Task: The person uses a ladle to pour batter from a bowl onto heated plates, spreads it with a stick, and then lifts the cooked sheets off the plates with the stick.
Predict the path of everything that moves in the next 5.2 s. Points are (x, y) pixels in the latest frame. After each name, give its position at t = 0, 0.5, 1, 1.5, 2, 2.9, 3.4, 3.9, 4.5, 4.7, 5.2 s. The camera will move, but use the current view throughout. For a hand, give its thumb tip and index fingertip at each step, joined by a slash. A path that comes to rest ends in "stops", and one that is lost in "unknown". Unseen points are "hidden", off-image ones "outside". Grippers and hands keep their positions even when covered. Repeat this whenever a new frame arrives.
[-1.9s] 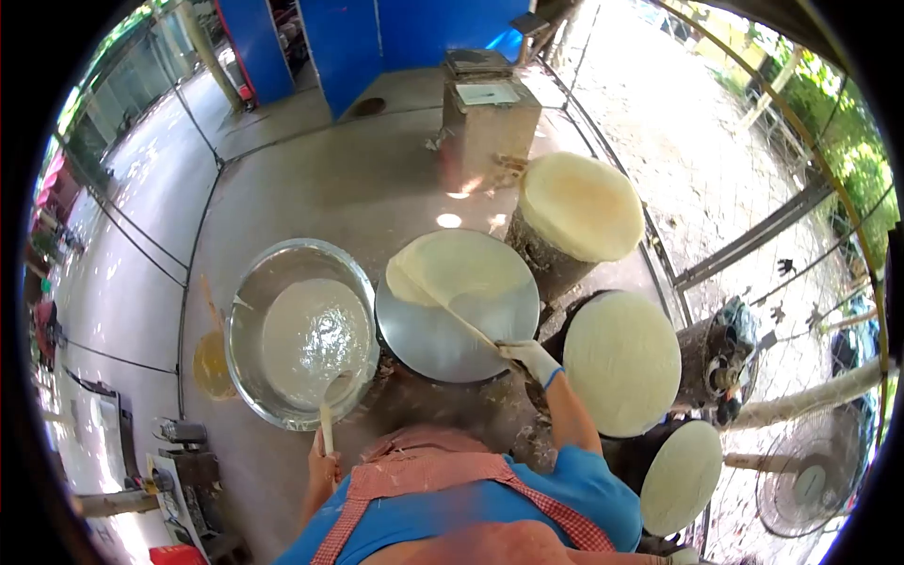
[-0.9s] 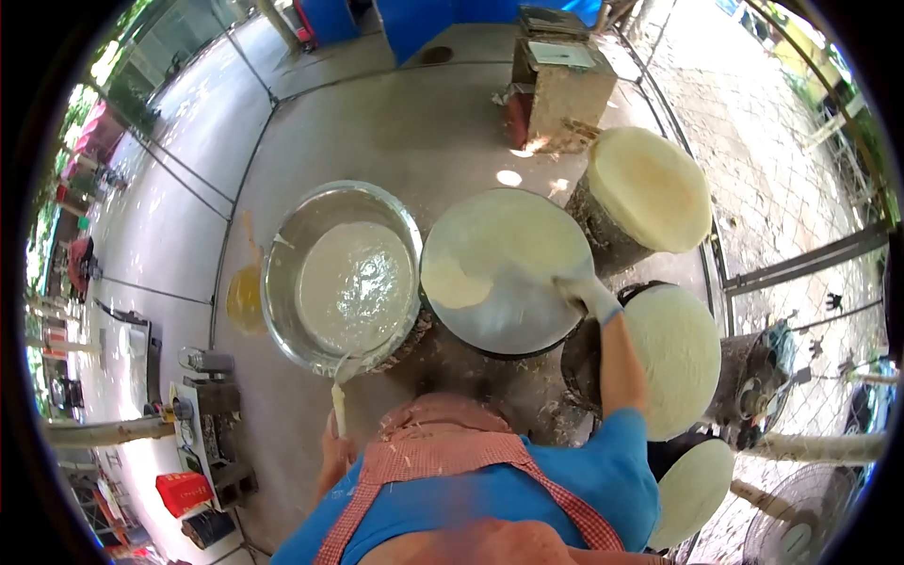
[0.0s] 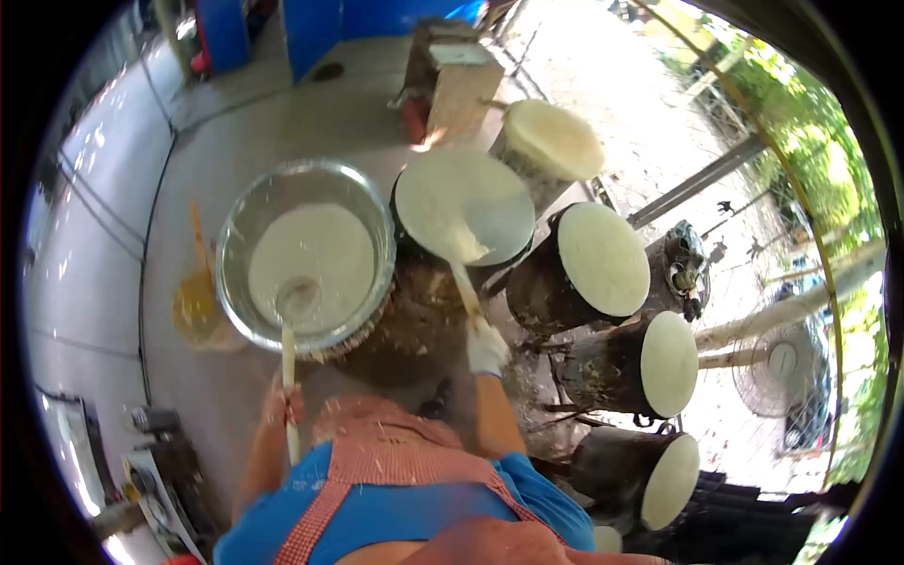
metal ladle with pale handle: (290, 346) (289, 355) (332, 335) (363, 325) (353, 328) (364, 261) (438, 230) (422, 285) (560, 442) (601, 452) (687, 459)
long flat wooden stick: (463, 282) (500, 261) (462, 273) (523, 243) (508, 240) (523, 251) (488, 266) (499, 274) (620, 535) (630, 547) (659, 496)
left hand: (294, 385)/(285, 362) (288, 399)/(287, 410) (322, 373)/(317, 389) (358, 360)/(350, 374) (342, 359)/(342, 372) (359, 274)/(351, 286) (436, 237)/(431, 244) (408, 292)/(394, 309) (549, 440)/(539, 436) (598, 448)/(594, 445) (683, 465)/(683, 464)
right hand: (473, 325)/(478, 322) (494, 299)/(497, 300) (479, 299)/(482, 297) (526, 281)/(527, 283) (515, 259)/(516, 254) (527, 264)/(531, 265) (494, 296)/(499, 296) (507, 323)/(518, 318) (585, 552)/(582, 556) (594, 562)/(589, 562) (633, 506)/(634, 506)

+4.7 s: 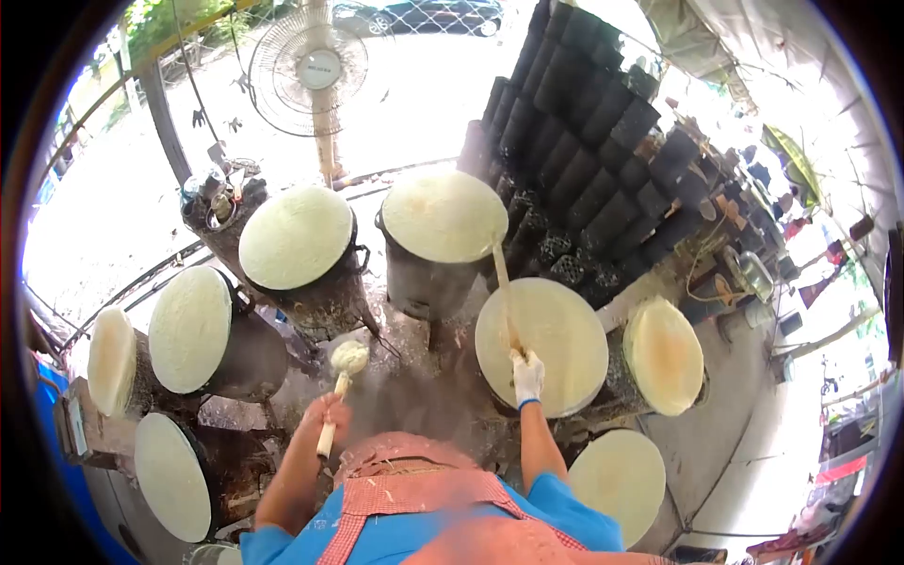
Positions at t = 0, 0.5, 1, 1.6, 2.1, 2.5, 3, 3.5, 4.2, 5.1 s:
metal ladle with pale handle: (340, 388) (402, 211) (382, 212) (341, 245) (423, 437) (558, 512) (582, 490) (575, 494) (460, 486) (324, 380)
long flat wooden stick: (504, 297) (446, 247) (411, 239) (436, 243) (579, 470) outside (578, 534) (567, 527) (523, 502) (479, 302)
left hand: (335, 392)/(327, 404) (409, 217)/(406, 217) (388, 220)/(386, 222) (328, 256)/(314, 268) (401, 436)/(390, 439) (549, 515)/(530, 518) (578, 498)/(579, 497) (564, 498)/(555, 503) (453, 487)/(450, 490) (317, 389)/(316, 389)
right hand: (516, 350)/(519, 349) (451, 289)/(453, 283) (418, 275)/(422, 275) (432, 265)/(437, 272) (545, 522)/(548, 521) outside outside outside/(532, 558) (510, 562)/(508, 557) (491, 353)/(503, 360)

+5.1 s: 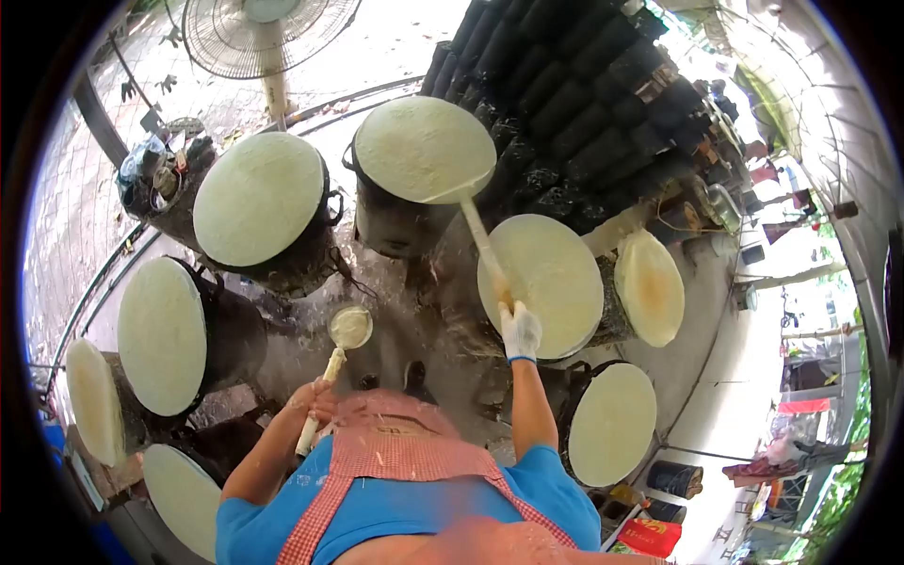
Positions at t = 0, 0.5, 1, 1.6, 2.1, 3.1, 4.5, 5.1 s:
metal ladle with pale handle: (333, 367) (368, 338) (349, 314) (338, 283) (332, 277) (357, 262) (414, 390) outside
long flat wooden stick: (484, 250) (461, 231) (376, 193) (336, 178) (360, 102) (563, 17) (659, 276) outside
thin round cooked sheet: (424, 148) (424, 148) (424, 148) (421, 151) (421, 138) (542, 124) (651, 288) (651, 288)
left hand: (328, 380)/(327, 380) (365, 349)/(367, 354) (345, 318)/(345, 322) (336, 289)/(333, 292) (328, 286)/(322, 289) (356, 263)/(346, 266) (409, 407)/(419, 402) outside
right hand: (503, 305)/(515, 310) (493, 274)/(503, 269) (439, 197)/(440, 189) (390, 194)/(401, 169) (426, 114)/(432, 112) (594, 77)/(593, 79) (652, 311)/(655, 313) (318, 541)/(316, 528)

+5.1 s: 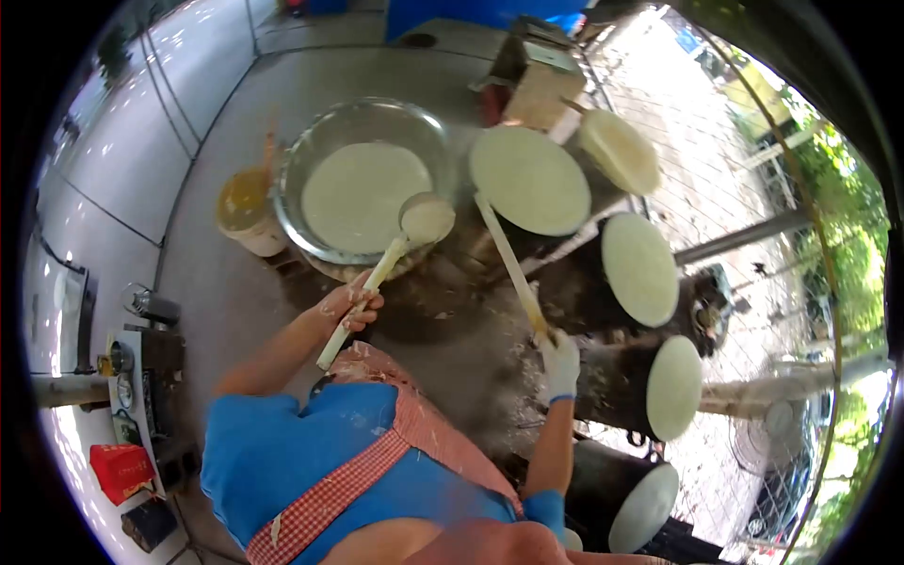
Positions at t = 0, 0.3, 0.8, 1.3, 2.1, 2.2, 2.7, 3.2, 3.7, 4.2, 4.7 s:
metal ladle with pale handle: (388, 263) (335, 239) (354, 241) outside (582, 322) (611, 386) (680, 511) (688, 510) (677, 458) (677, 457) (664, 439)
long flat wooden stick: (511, 266) (395, 228) (394, 242) (462, 63) (579, 381) (589, 438) (642, 553) (647, 538) (650, 524) (655, 521) (662, 532)
left hand: (373, 293)/(383, 278) (335, 243)/(337, 244) (356, 236)/(357, 240) (303, 23)/(312, 22) (574, 319)/(577, 329) (608, 381)/(609, 393) (673, 514)/(675, 511) (675, 499)/(689, 504) (670, 449)/(681, 454) (667, 448)/(677, 452) (654, 436)/(663, 431)
right hand: (542, 334)/(544, 339) (435, 239)/(440, 242) (421, 267)/(435, 275) (500, 155)/(509, 143) (567, 440)/(560, 438) (571, 489)/(566, 486) (615, 563)/outside (629, 540)/(622, 544) (642, 524)/(636, 525) (640, 528)/(637, 529) (647, 544)/(642, 542)

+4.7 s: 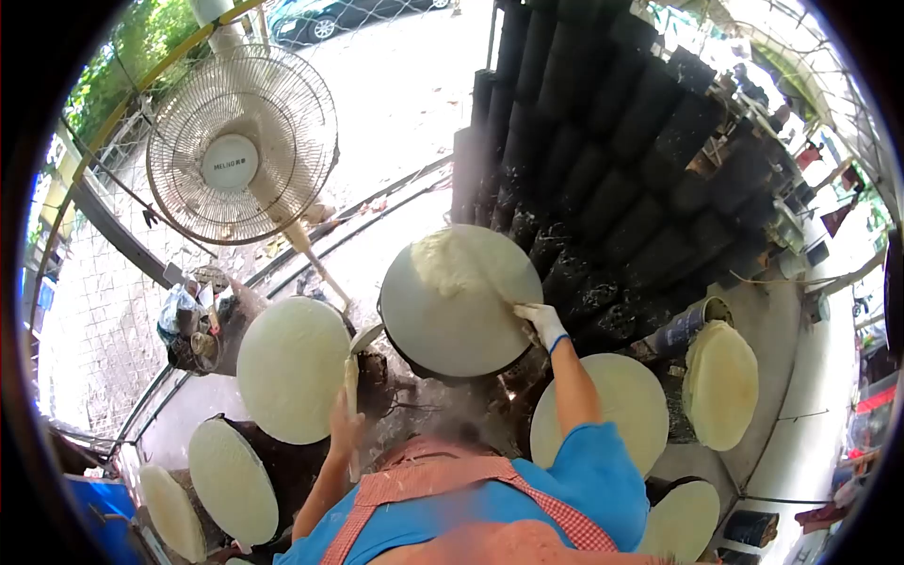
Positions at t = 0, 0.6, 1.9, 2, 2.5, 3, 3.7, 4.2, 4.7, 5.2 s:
metal ladle with pale handle: (352, 379) (342, 414) (293, 460) (289, 463) (272, 486) (318, 461) (323, 453) (319, 458) (373, 360) (373, 406)
long flat wooden stick: (489, 281) (452, 314) (427, 403) (401, 382) (468, 388) (485, 361) (492, 348) (539, 308) (500, 353) (447, 375)
left hand: (357, 417)/(343, 389) (357, 453)/(336, 422) (302, 496)/(290, 464) (296, 502)/(284, 470) (276, 522)/(281, 531) (310, 492)/(306, 504) (317, 478)/(311, 490) (313, 478)/(308, 491) (377, 372)/(369, 373) (377, 414)/(377, 420)
right hand: (517, 310)/(515, 312) (511, 325)/(507, 321) (441, 440)/(450, 432) (422, 435)/(431, 428) (474, 432)/(478, 426) (483, 399)/(489, 399) (487, 368)/(495, 364) (537, 353)/(543, 351) (519, 391)/(527, 386) (484, 435)/(495, 428)

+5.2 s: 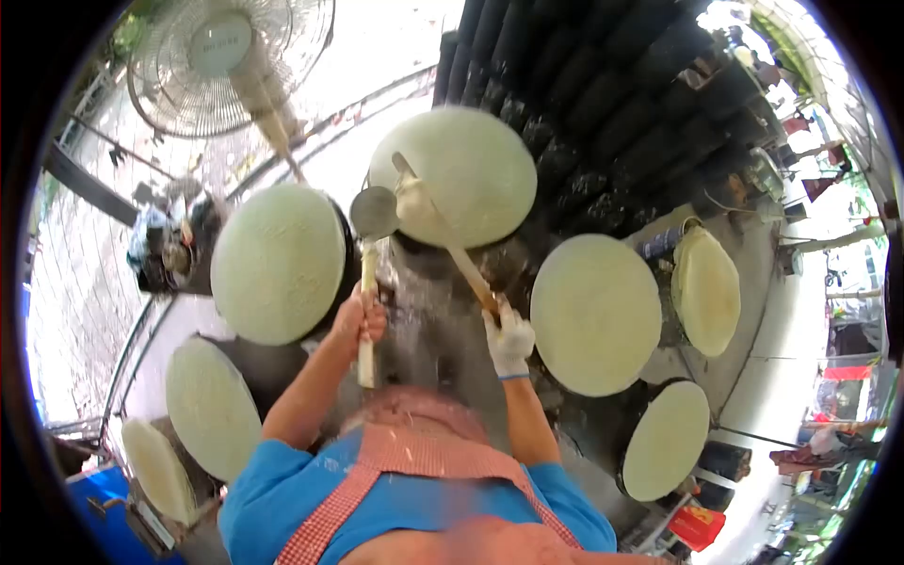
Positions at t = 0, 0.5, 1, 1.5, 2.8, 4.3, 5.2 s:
metal ladle with pale handle: (369, 271) (367, 339) (449, 436) (566, 503) (532, 550) (566, 498) (542, 535)
long flat wooden stick: (448, 237) (534, 260) (648, 438) (640, 535) (715, 429) (833, 291) (732, 355)
thin round cooked sheet: (665, 439) (665, 439) (665, 439) (665, 439) (684, 449) (752, 313) (729, 345)
left hand: (373, 281)/(373, 287) (350, 346)/(344, 369) (435, 439)/(422, 456) (557, 503)/(545, 517) (521, 550)/outside (556, 507)/(548, 524) (536, 544)/(541, 541)
right hand: (488, 304)/(500, 294) (531, 323)/(542, 333) (616, 483)/(615, 480) (610, 563)/(607, 564) (719, 474)/(722, 471) (813, 327)/(809, 326) (714, 390)/(718, 382)

